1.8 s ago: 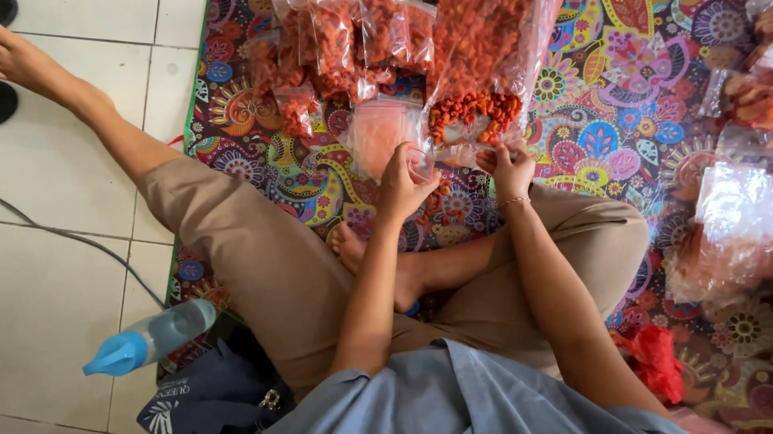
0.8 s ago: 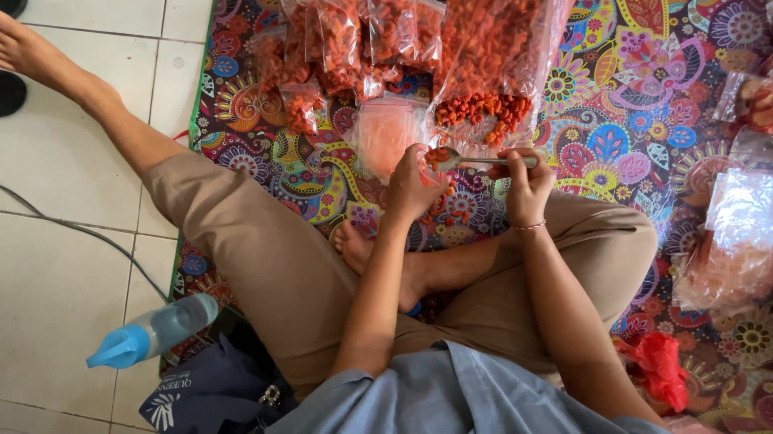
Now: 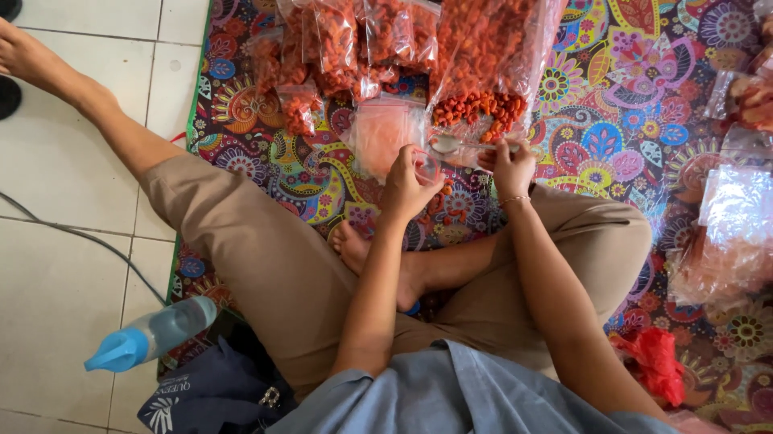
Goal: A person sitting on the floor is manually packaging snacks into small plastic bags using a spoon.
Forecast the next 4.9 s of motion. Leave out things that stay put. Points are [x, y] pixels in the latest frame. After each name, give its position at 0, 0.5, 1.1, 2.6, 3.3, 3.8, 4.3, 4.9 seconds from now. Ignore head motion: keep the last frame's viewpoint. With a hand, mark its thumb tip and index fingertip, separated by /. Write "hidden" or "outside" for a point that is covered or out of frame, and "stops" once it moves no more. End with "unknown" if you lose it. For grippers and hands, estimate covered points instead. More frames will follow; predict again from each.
metal spoon: [471, 147] [484, 138] [492, 139] [487, 141] [463, 157] [514, 147] [483, 157] [469, 154]
right hand: [505, 140]/[501, 140] [513, 141]/[505, 140] [540, 139]/[522, 141] [519, 136]/[507, 138] [502, 156]/[482, 161] [531, 175]/[528, 162] [513, 175]/[507, 169] [497, 168]/[491, 163]

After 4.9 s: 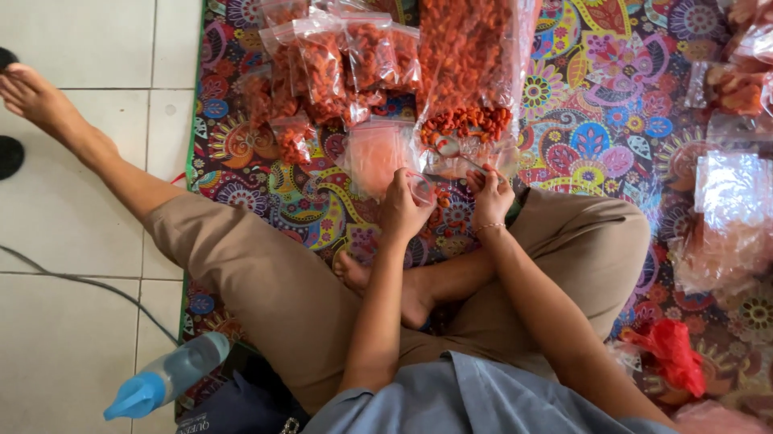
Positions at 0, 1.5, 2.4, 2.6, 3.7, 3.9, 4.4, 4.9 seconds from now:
metal spoon: [466, 160] hidden [506, 158] [493, 172] [469, 210] [491, 186] [492, 183] [485, 199]
small clear zip bag: [422, 190] [410, 243] [434, 195] stops
large plastic bag of orange snacks: [472, 63] [457, 47] [438, 74] stops
left hand: [437, 196]/[411, 173] [428, 252]/[409, 226] [446, 199]/[434, 178] [447, 197]/[432, 184] [445, 206]/[428, 175] [447, 208]/[427, 175] stops
right hand: [495, 171]/[489, 167] [465, 62]/[461, 45] [515, 176]/[510, 164] [517, 185]/[512, 180] [496, 225]/[487, 213] [518, 207]/[512, 194] [507, 198]/[499, 189] [526, 218]/[514, 206]

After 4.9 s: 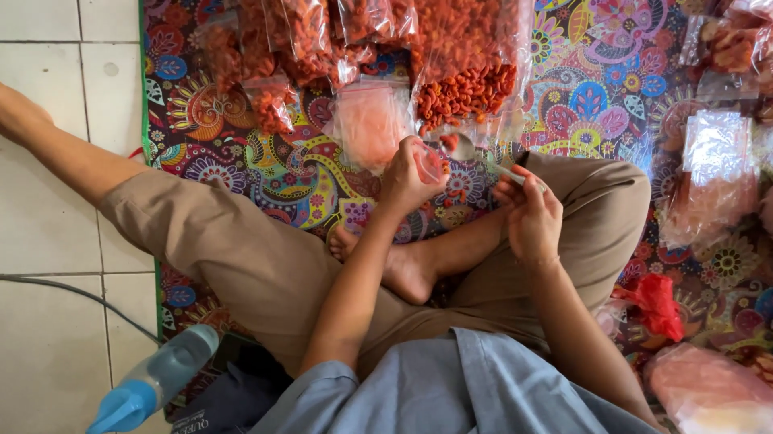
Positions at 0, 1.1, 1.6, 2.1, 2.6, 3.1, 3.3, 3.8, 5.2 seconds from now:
metal spoon: [488, 162] [471, 136] [482, 138] [459, 135] [476, 145] [466, 142] [459, 145] [459, 139] [484, 124]
small clear zip bag: [431, 166] [422, 162] [423, 157] [415, 157] [417, 158] [415, 162] [405, 160] [407, 160] [414, 163]
left hand: [448, 175]/[422, 140] [441, 177]/[417, 141] [443, 172]/[415, 134] [436, 171]/[409, 135] [439, 172]/[411, 136] [435, 173]/[407, 139] [429, 171]/[400, 137] [430, 173]/[401, 138] [435, 175]/[409, 141]
right hand: [533, 179]/[519, 167] [507, 151]/[496, 142] [518, 152]/[507, 142] [494, 138]/[482, 133] [519, 149]/[506, 143] [501, 140]/[490, 139] [492, 143]/[481, 143] [485, 140]/[474, 137] [517, 131]/[507, 128]

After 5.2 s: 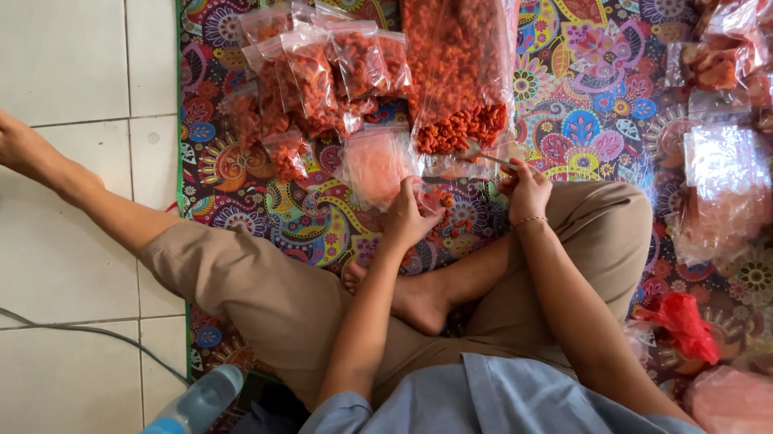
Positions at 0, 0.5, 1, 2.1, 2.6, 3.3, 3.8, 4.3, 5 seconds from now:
metal spoon: [492, 159] [490, 171] [468, 180] [494, 160] [464, 188] [470, 165] [481, 172] [496, 182] [474, 168]
small clear zip bag: [428, 199] [429, 199] [428, 201] [426, 201] [426, 203] [430, 189] [437, 168] [464, 179] [462, 180]
left hand: [448, 209]/[422, 179] [449, 210]/[422, 180] [448, 210]/[423, 180] [445, 213]/[421, 184] [444, 211]/[419, 181] [451, 195]/[424, 169] [458, 182]/[429, 148] [478, 189]/[464, 160] [461, 169]/[464, 168]
right hand: [524, 164]/[515, 161] [536, 165]/[518, 167] [508, 178]/[491, 179] [540, 160]/[524, 159] [499, 179]/[481, 184] [482, 182]/[483, 179] [444, 174]/[447, 175] [486, 161]/[488, 163] [471, 160]/[471, 156]

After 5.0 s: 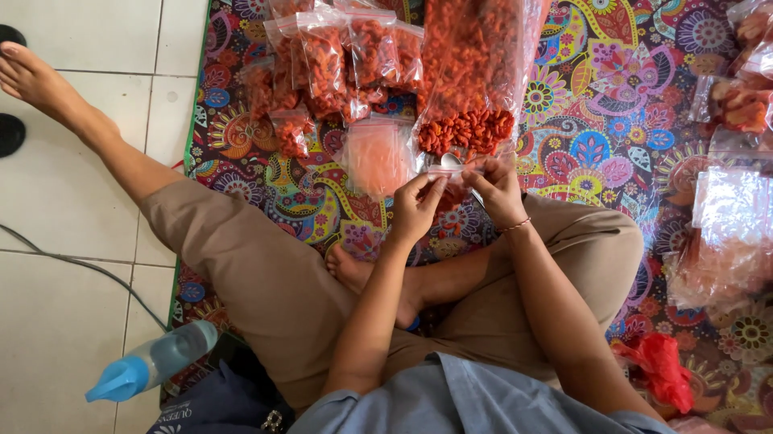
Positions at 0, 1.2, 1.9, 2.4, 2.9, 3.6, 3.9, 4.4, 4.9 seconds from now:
right hand: [464, 172]/[465, 168] [466, 181]/[466, 178] [458, 186]/[458, 188] [456, 188]/[456, 188] [452, 187]/[451, 188] [458, 187]/[459, 189] stops

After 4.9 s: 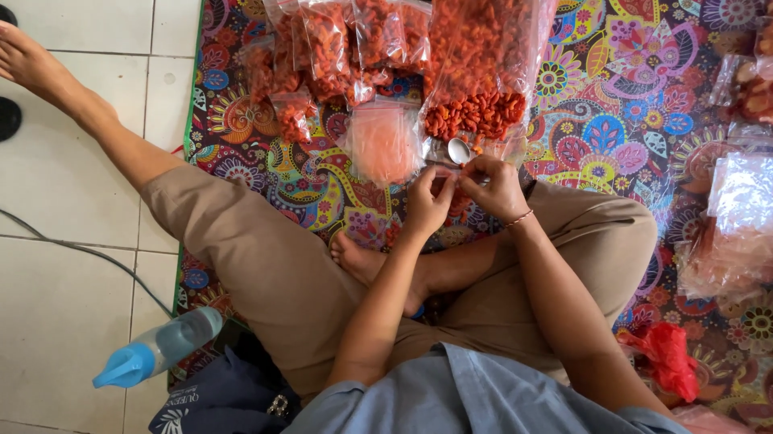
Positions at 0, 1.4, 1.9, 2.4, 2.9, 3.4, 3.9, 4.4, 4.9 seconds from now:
small clear zip bag: [453, 187] [450, 183] [450, 183] [306, 124] [296, 112] [288, 116] stops
small clear zip bag: hidden hidden hidden hidden hidden [388, 148] [390, 143] [447, 196] [432, 204]
left hand: [459, 178]/[460, 179] [445, 168]/[447, 169] [444, 167]/[447, 169] [285, 94]/[292, 98] [298, 103]/[271, 86] [373, 143]/[361, 137] [386, 143]/[380, 150] [412, 167]/[419, 168] [437, 189]/[427, 190]
right hand: [464, 182]/[465, 181] [466, 172]/[466, 171] [463, 171]/[463, 169] [465, 164]/[467, 165] [461, 161]/[462, 162] [462, 158]/[463, 158] [461, 161]/[460, 159] [447, 179]/[444, 170] [443, 183]/[439, 169]

